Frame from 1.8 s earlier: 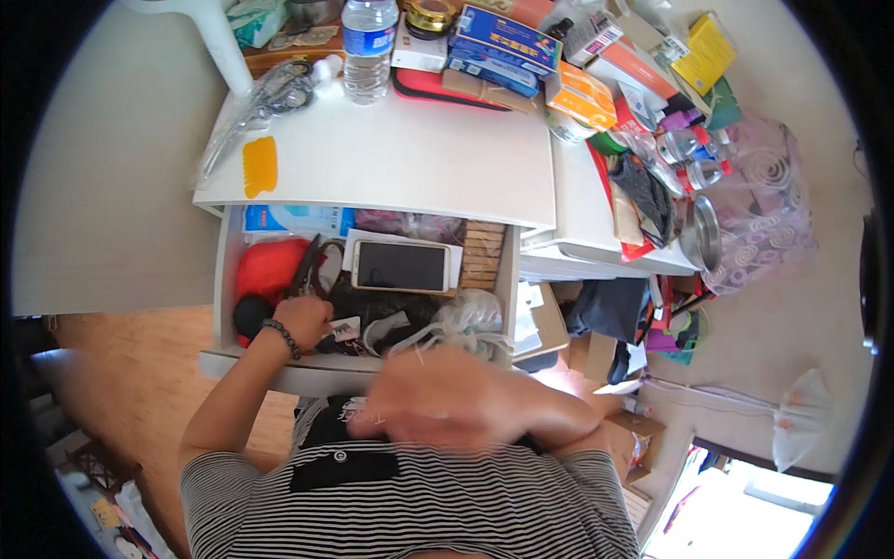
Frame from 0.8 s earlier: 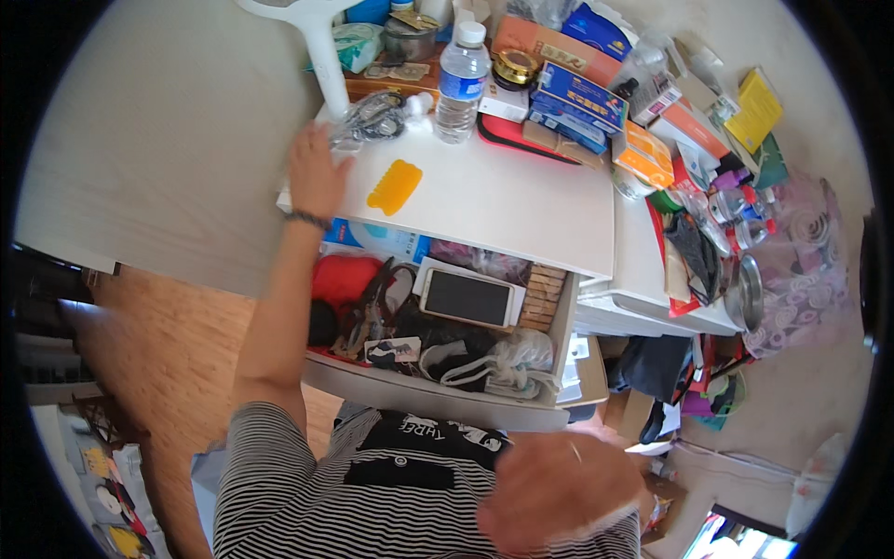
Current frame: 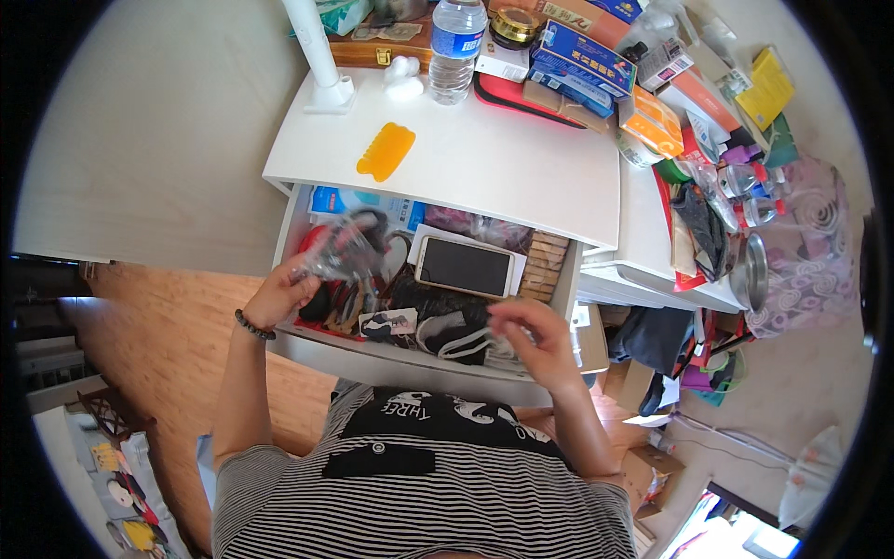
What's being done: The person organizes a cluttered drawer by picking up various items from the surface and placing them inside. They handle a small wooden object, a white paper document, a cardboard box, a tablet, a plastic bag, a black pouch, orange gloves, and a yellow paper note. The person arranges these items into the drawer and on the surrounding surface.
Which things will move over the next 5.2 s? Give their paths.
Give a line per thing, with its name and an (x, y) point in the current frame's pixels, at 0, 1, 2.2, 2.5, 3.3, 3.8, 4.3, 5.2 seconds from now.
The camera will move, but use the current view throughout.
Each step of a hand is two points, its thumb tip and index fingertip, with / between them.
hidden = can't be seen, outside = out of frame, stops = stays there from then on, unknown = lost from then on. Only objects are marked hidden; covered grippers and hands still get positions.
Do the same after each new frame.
clear plastic bag of dark cables: (344, 249) (368, 267) (339, 299) stops
bundle of orange and gray gloves: (700, 224) (700, 224) (709, 233) (704, 226) (657, 227) (628, 206) (608, 239) (386, 281)
left hand: (318, 283)/(324, 272) (368, 301)/(376, 254) (454, 302)/(479, 298) (520, 298)/(539, 295) (621, 256)/(623, 245) (602, 270)/(601, 254) (562, 318)/(561, 279) (393, 291)/(396, 248)
right hand: (502, 328)/(491, 308) (481, 318)/(472, 301) (725, 238)/(722, 235) (721, 233)/(715, 225) (672, 235)/(663, 226) (631, 225)/(625, 216) (589, 266)/(597, 244) (402, 326)/(418, 273)

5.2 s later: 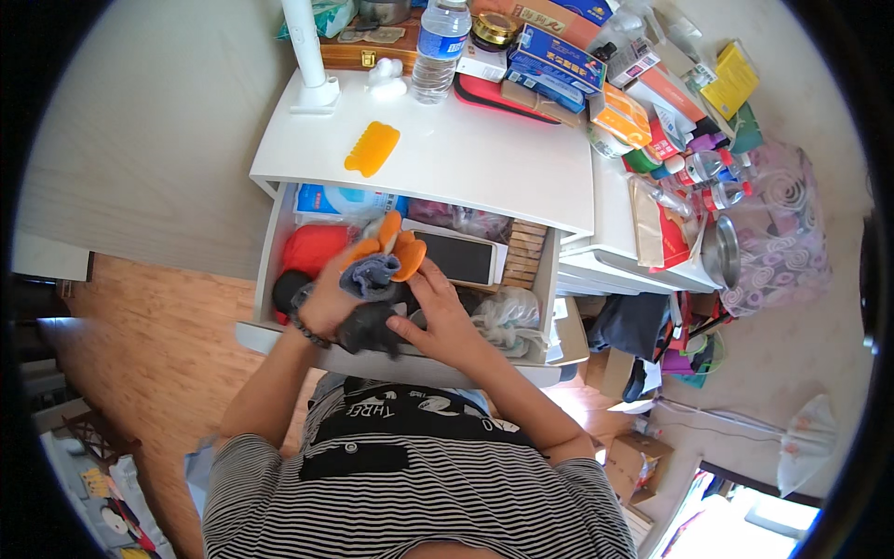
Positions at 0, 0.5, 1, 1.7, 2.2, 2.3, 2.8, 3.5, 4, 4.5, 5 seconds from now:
bundle of orange and gray gloves: (377, 273) (335, 226) (358, 220) (342, 214) stops
long item in clear plastic wrap: (669, 200) (669, 200) (669, 200) (669, 200) (669, 200) (669, 200) (486, 255) (315, 265) (324, 269) (336, 264) (328, 263)
left hand: (383, 284)/(383, 242) (346, 250)/(363, 216) (345, 249)/(342, 194) (354, 253)/(355, 229) (453, 291)/(459, 282) (454, 289)/(459, 281) (510, 302)/(509, 271) (288, 282)/(271, 249) (310, 278)/(295, 248) (314, 278)/(291, 240) (297, 270)/(280, 247)
right hand: (394, 317)/(408, 264) (414, 308)/(414, 287) (413, 315)/(414, 300) (628, 262)/(636, 250) (660, 199)/(665, 186) (662, 197)/(671, 180) (503, 316)/(513, 270) (356, 287)/(335, 261) (372, 297)/(353, 266) (394, 319)/(381, 289) (663, 263)/(679, 254)

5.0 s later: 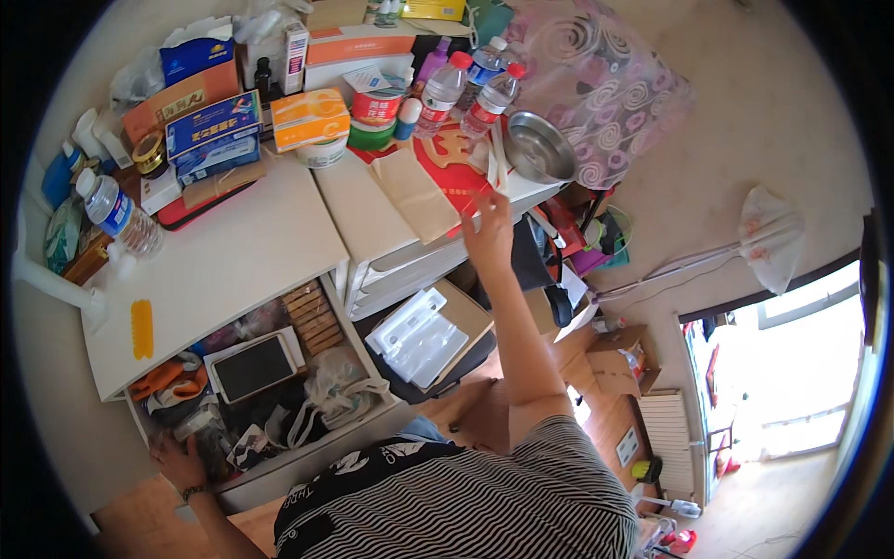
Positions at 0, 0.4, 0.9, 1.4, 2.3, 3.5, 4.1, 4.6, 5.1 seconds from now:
long white sticks: (497, 154) (503, 138) (503, 138) (427, 209) (237, 333) (261, 329) stops
small printed card packet: hidden (488, 150) (494, 160) (444, 280) hidden (237, 367) (235, 442) (276, 438) (273, 434)
white round piece in small clear bag: hidden hidden hidden hidden hidden hidden hidden (467, 152) (486, 148)
left hand: (187, 434)/(165, 425) (182, 437)/(153, 423) (183, 434)/(155, 420) (188, 435)/(161, 428) (258, 377)/(235, 347) (231, 361)/(236, 351) (245, 422)/(241, 414) (279, 441)/(270, 424) (268, 440)/(260, 420)
right hand: (468, 216)/(480, 195) (481, 164)/(507, 166) (483, 175)/(502, 175) (428, 302)/(424, 285) (300, 318)/(277, 299) (290, 360)/(285, 349) (281, 417)/(274, 408) (306, 399)/(300, 386) (482, 164)/(487, 153)

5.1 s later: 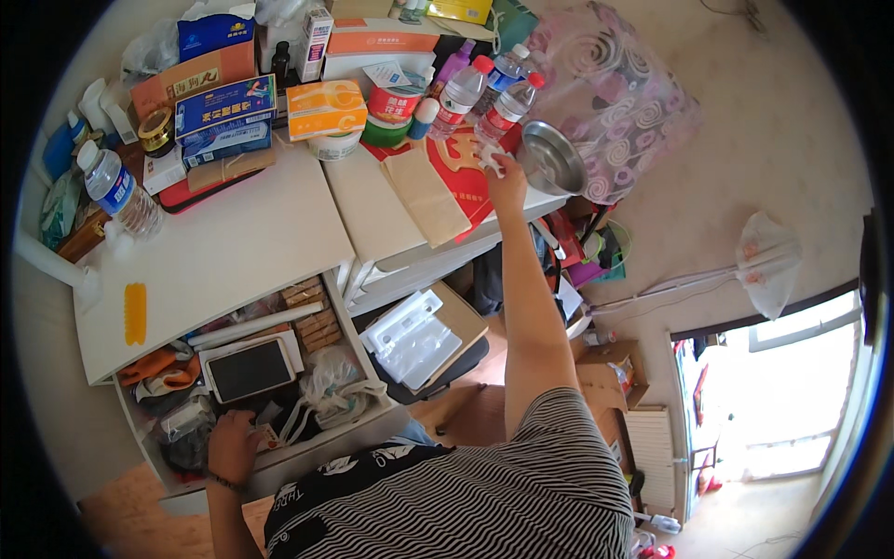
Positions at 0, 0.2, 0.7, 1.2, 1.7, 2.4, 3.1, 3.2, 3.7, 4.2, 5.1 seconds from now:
small printed card packet: (263, 435) (265, 434) (252, 441) (238, 448) stops
white round piece in small clear bag: (492, 154) (483, 148) (470, 166) (293, 345) (254, 385) (161, 446) (184, 479) (179, 478) hidden hidden (177, 477)
white card with printed icons: hidden hidden (497, 165) (497, 165) (497, 165) (497, 165) (497, 165) (497, 165) (497, 165) (495, 162) (468, 187)
left hand: (257, 440)/(250, 419) (259, 438)/(254, 419) (272, 408)/(272, 398) (287, 383)/(290, 361) (267, 378)/(269, 357) (164, 448)/(160, 435) (177, 477)/(177, 475) (180, 477)/(178, 474) (180, 465)/(176, 459) (169, 452)/(165, 452) (238, 389)/(236, 386)
right hand: (485, 169)/(490, 158) (485, 155)/(494, 144) (489, 163)/(463, 152) (321, 349)/(322, 323) (289, 386)/(277, 359) (308, 363)/(304, 357) (307, 360)/(302, 358) (311, 359)/(307, 356) (310, 357)/(307, 351) (489, 193)/(490, 181) (483, 196)/(494, 179)

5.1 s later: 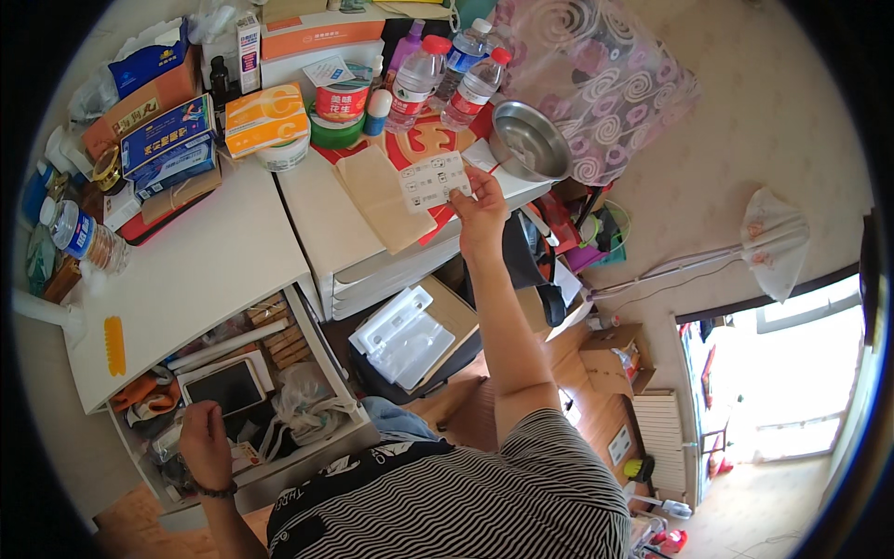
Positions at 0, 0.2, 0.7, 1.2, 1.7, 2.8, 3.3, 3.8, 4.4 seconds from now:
white card with printed icons: (434, 182) (421, 185) (348, 234) (256, 342) (234, 364) (274, 342) (279, 319) (280, 334) (280, 334)
yellow paper note with white back: (481, 155) (481, 155) (481, 155) (481, 155) (481, 155) (481, 155) (481, 155) (481, 155) (383, 196)
left hand: (213, 411)/(210, 408) (227, 412)/(224, 410) (264, 361)/(262, 342) (241, 330)/(248, 305) (221, 348)/(226, 330) (259, 351)/(256, 333) (269, 349)/(260, 329) (254, 353)/(246, 332) (270, 367)/(264, 336)
right hand: (453, 190)/(464, 170) (440, 195)/(452, 173) (377, 241)/(379, 218) (297, 327)/(290, 308) (273, 346)/(268, 334) (295, 334)/(287, 326) (293, 357)/(287, 348) (428, 209)/(433, 197) (407, 201)/(402, 185)

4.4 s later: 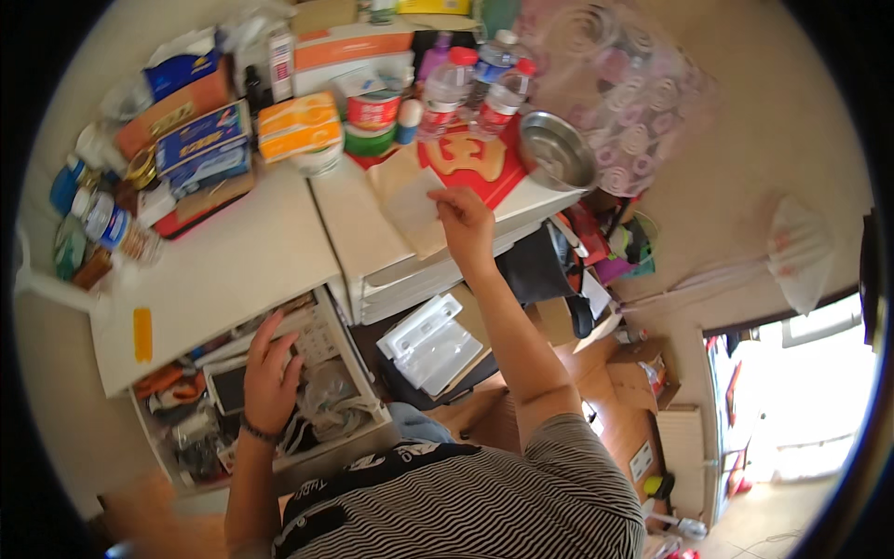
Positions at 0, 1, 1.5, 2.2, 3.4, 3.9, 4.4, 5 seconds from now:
yellow paper note with white back: (415, 203) (268, 371) (227, 373) (223, 377) (251, 372) (253, 383) (253, 384) (247, 378)
left hand: (298, 362)/(294, 332) (275, 382)/(261, 353) (231, 376)/(239, 357) (244, 394)/(237, 357) (218, 379)/(226, 368) (225, 393)/(236, 388) (238, 403)/(247, 389) (243, 408)/(250, 383)
right hand: (439, 208)/(434, 192) (278, 333)/(276, 330) (263, 387)/(247, 360) (253, 382)/(247, 376) (293, 306)/(293, 306) (276, 311)/(277, 310) (266, 316)/(269, 313) (258, 317)/(261, 314)

